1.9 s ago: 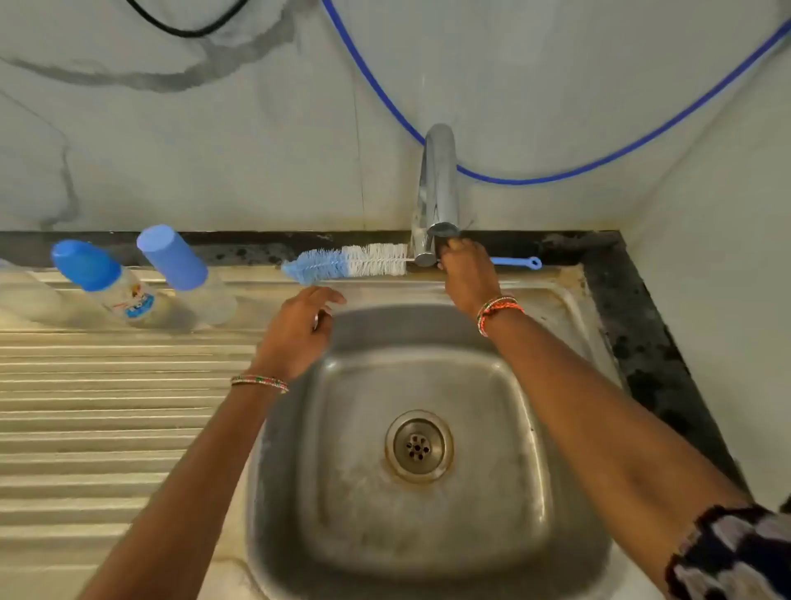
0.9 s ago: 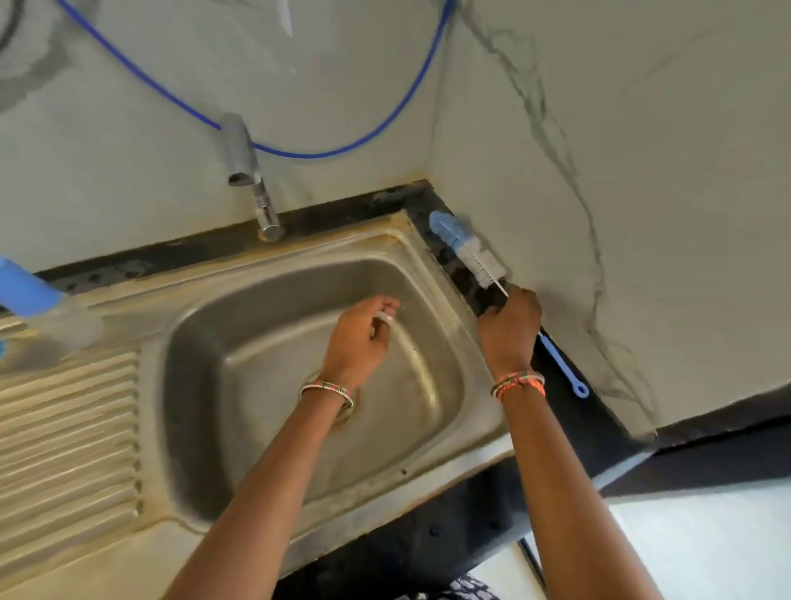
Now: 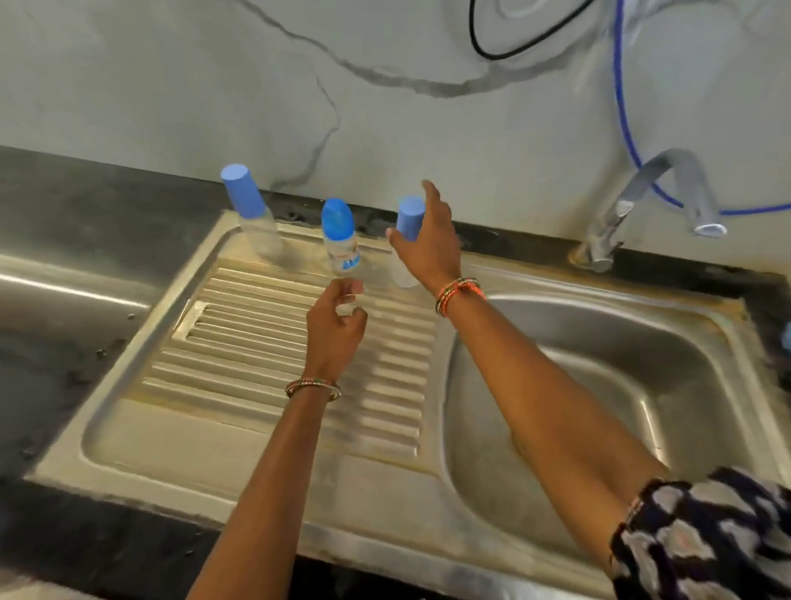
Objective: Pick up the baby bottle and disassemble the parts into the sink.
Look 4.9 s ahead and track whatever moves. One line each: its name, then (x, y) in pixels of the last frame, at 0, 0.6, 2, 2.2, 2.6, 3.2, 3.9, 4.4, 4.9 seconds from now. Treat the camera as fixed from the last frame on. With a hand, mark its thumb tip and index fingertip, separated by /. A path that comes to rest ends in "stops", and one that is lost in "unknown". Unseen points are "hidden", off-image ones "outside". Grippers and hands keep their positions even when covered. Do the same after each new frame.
clear baby bottle body: (403, 267) (463, 332) (477, 402) (481, 402) (524, 359) (638, 391) (598, 408) (606, 438) (629, 495)
light blue bottle cap: (410, 215) (538, 294) (533, 493) (529, 486) (547, 503) stops
blue screw ring: (407, 234) (496, 311) (504, 366) (507, 369) (547, 328) (677, 332) (616, 353) (606, 359) (620, 374)
clear silicone nipple: hidden hidden (535, 359) (540, 362) (594, 327) (783, 385) (707, 374) (681, 374) (706, 398)
left hand: (358, 313)/(362, 288) (524, 375)/(491, 335) (522, 411)/(497, 384) (528, 417)/(495, 385) (569, 394)/(532, 353) (719, 468)/(678, 375) (640, 472)/(601, 386) (672, 466)/(601, 406) (697, 510)/(630, 423)
right hand: (389, 231)/(422, 192) (519, 293)/(523, 285) (536, 489)/(526, 471) (524, 499)/(524, 467) (602, 347)/(585, 348) (694, 357)/(701, 382) (653, 350)/(633, 370) (624, 364)/(615, 400) (658, 430)/(630, 396)

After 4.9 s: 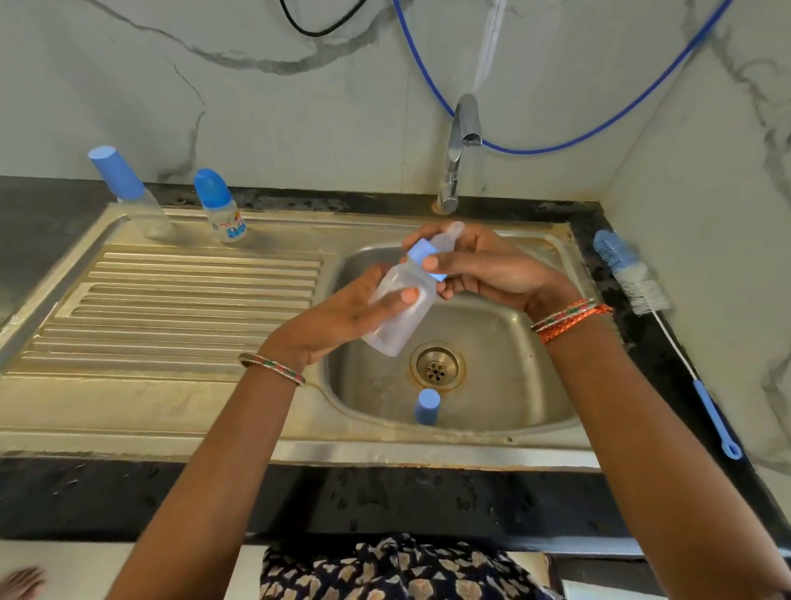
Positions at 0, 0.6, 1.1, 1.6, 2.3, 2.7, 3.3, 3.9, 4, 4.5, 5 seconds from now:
clear baby bottle body: (398, 309) (391, 326) (387, 382) stops
blue screw ring: (426, 256) (446, 307) (435, 314) (425, 320) (410, 246) (406, 232) (404, 241) (406, 242) (408, 243) (421, 242) (420, 244)
clear silicone nipple: (447, 236) (453, 285) hidden hidden (436, 233) (433, 229) (427, 236) (417, 236) (415, 236) (407, 236) (401, 236)
left hand: (430, 300)/(422, 279) (413, 324)/(409, 298) (339, 323)/(341, 311) (379, 307)/(391, 304) (403, 229)/(417, 233) (410, 227)/(413, 211) (408, 245)/(409, 220) (416, 258)/(410, 219) (419, 257)/(411, 219) (429, 260)/(421, 217) (409, 244)/(414, 226)
right hand: (420, 265)/(406, 250) (411, 297)/(410, 296) (387, 377)/(392, 373) (399, 317)/(412, 307) (430, 240)/(422, 222) (429, 232)/(424, 217) (426, 238)/(416, 221) (426, 241)/(425, 224) (427, 240)/(423, 222) (439, 236)/(443, 225) (438, 240)/(437, 238)

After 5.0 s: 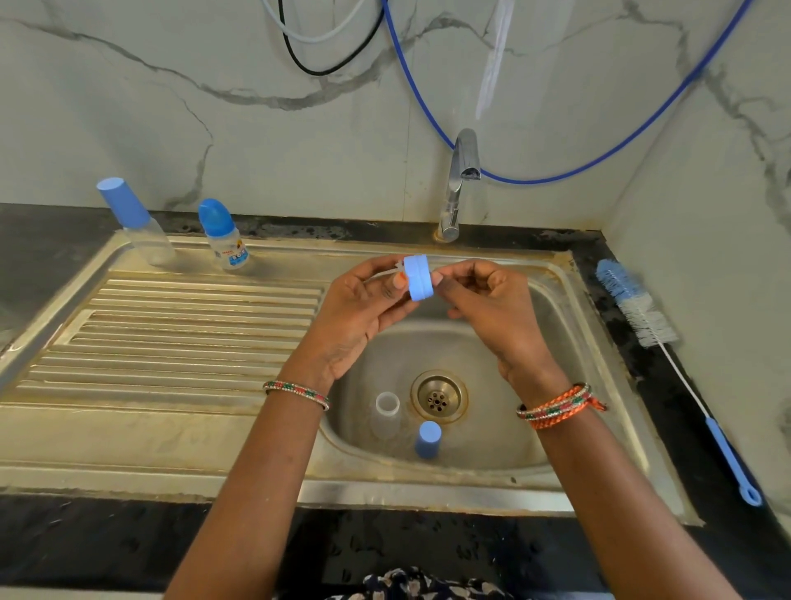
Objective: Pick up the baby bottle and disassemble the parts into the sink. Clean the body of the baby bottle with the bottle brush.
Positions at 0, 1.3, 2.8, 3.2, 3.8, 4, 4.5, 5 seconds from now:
blue and white bottle brush: (658, 340) (658, 340) (658, 340) (658, 340) (616, 318) (588, 285) (510, 278) (475, 282)
clear baby bottle body: (386, 416) (386, 416) (404, 350) (448, 348) (476, 320) (453, 294) (346, 248) (360, 257)
blue screw ring: (418, 277) (415, 347) stops
clear silicone nipple: (398, 271) (390, 345) hidden hidden hidden hidden hidden hidden
left hand: (406, 279)/(411, 260) (378, 335)/(385, 336) (415, 389)/(380, 325) (463, 376)/(453, 334) (479, 329)/(462, 314) (444, 284)/(440, 282) (316, 233)/(347, 257) (344, 226)/(355, 251)
right hand: (435, 275)/(434, 273) (390, 355)/(379, 327) (409, 353)/(409, 321) (580, 337)/(596, 321) (673, 373)/(659, 359) (638, 327)/(631, 316) (563, 307)/(547, 293) (543, 305)/(518, 292)

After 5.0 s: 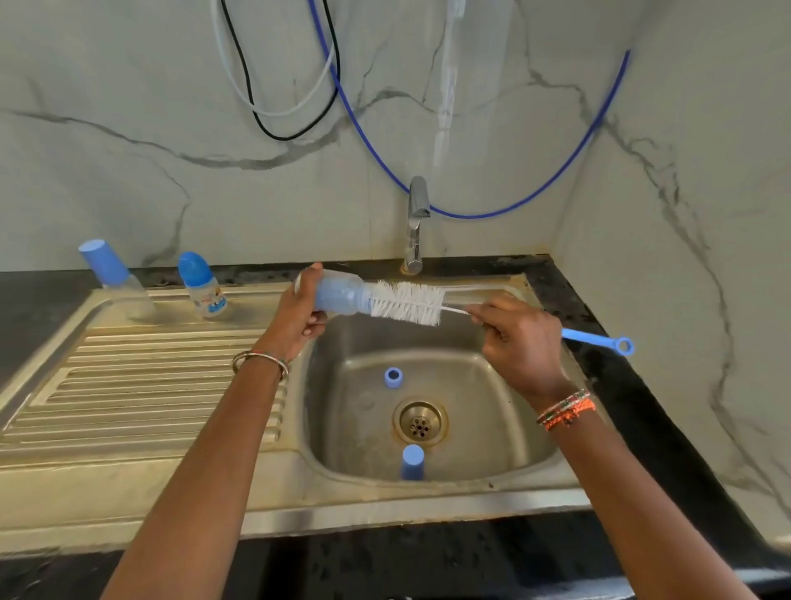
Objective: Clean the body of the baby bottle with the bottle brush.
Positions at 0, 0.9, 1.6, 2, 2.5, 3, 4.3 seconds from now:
blue and white bottle brush: (439, 307) (384, 287) (370, 305) (372, 316) (384, 296) (378, 300) (351, 324)
clear baby bottle body: (331, 292) (285, 283) (275, 270) (286, 266) (290, 267) (284, 266) (264, 269)
left hand: (314, 265)/(326, 287) (260, 264)/(271, 277) (246, 254)/(266, 249) (262, 252)/(281, 241) (263, 256)/(286, 257) (265, 257)/(285, 252) (240, 250)/(269, 249)
right hand: (493, 317)/(470, 308) (490, 309)/(500, 300) (467, 342)/(470, 358) (461, 368)/(471, 388) (491, 322)/(487, 324) (470, 344)/(467, 350) (443, 372)/(449, 395)

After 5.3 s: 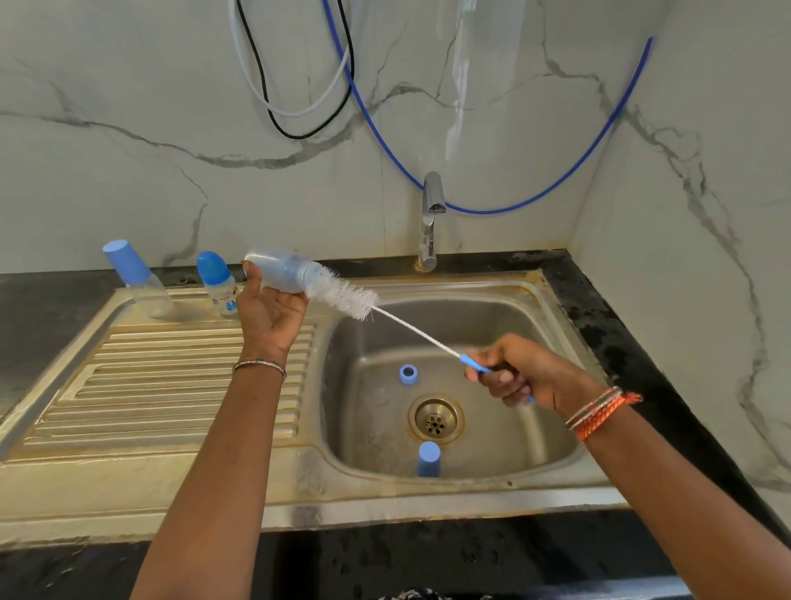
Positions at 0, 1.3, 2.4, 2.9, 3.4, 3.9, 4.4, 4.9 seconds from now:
blue and white bottle brush: (370, 306) (363, 329) (382, 319) (381, 315) (385, 309) (394, 301) (387, 312) (388, 330)
clear baby bottle body: (282, 271) (289, 283) (297, 278) (291, 286) (290, 287) (297, 271) (297, 288) (297, 289)
left hand: (261, 256)/(285, 248) (273, 271)/(295, 266) (279, 271)/(300, 259) (276, 280)/(287, 269) (277, 278)/(289, 274) (264, 264)/(298, 273) (276, 273)/(301, 274) (276, 268)/(302, 272)
right hand: (477, 361)/(469, 376) (464, 369)/(456, 393) (474, 357)/(469, 383) (481, 347)/(487, 364) (486, 333)/(486, 348) (504, 330)/(495, 321) (488, 349)/(482, 367) (484, 365)/(484, 389)

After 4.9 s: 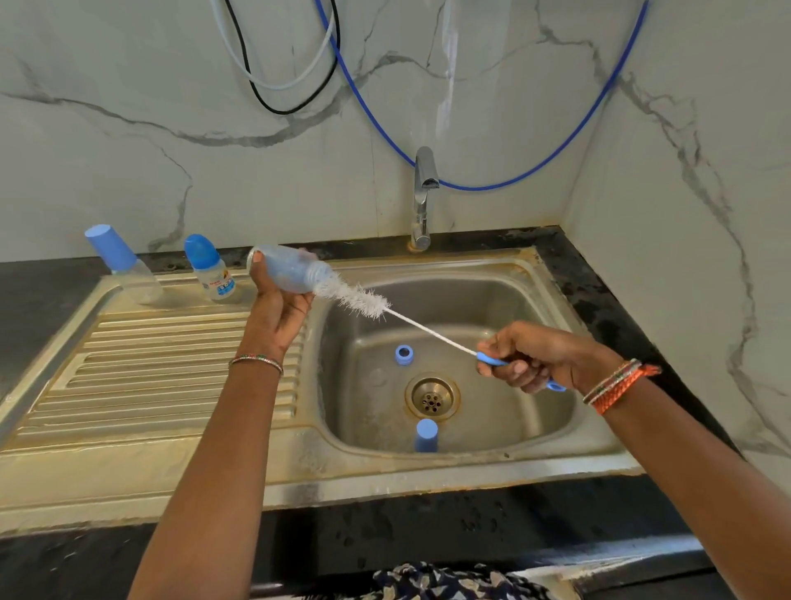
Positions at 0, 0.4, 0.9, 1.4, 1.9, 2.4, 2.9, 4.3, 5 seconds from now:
blue and white bottle brush: (383, 308) (394, 305) (442, 309) (378, 242) (375, 214) (364, 217) (380, 222) (360, 208) (389, 277)
clear baby bottle body: (289, 270) (297, 278) (279, 274) (324, 247) (337, 237) (319, 239) (326, 239) (329, 234) (301, 243)
left hand: (266, 248)/(294, 252) (280, 257)/(294, 267) (257, 250)/(256, 272) (332, 248)/(304, 241) (343, 257)/(313, 229) (326, 257)/(294, 226) (332, 264)/(314, 220) (329, 221)/(311, 227) (284, 224)/(305, 239)
right hand: (480, 340)/(480, 364) (485, 324)/(485, 339) (518, 336)/(536, 369) (454, 304)/(439, 294) (449, 290)/(436, 302) (448, 288)/(435, 300) (464, 282)/(456, 286) (438, 293)/(420, 279) (482, 366)/(459, 319)

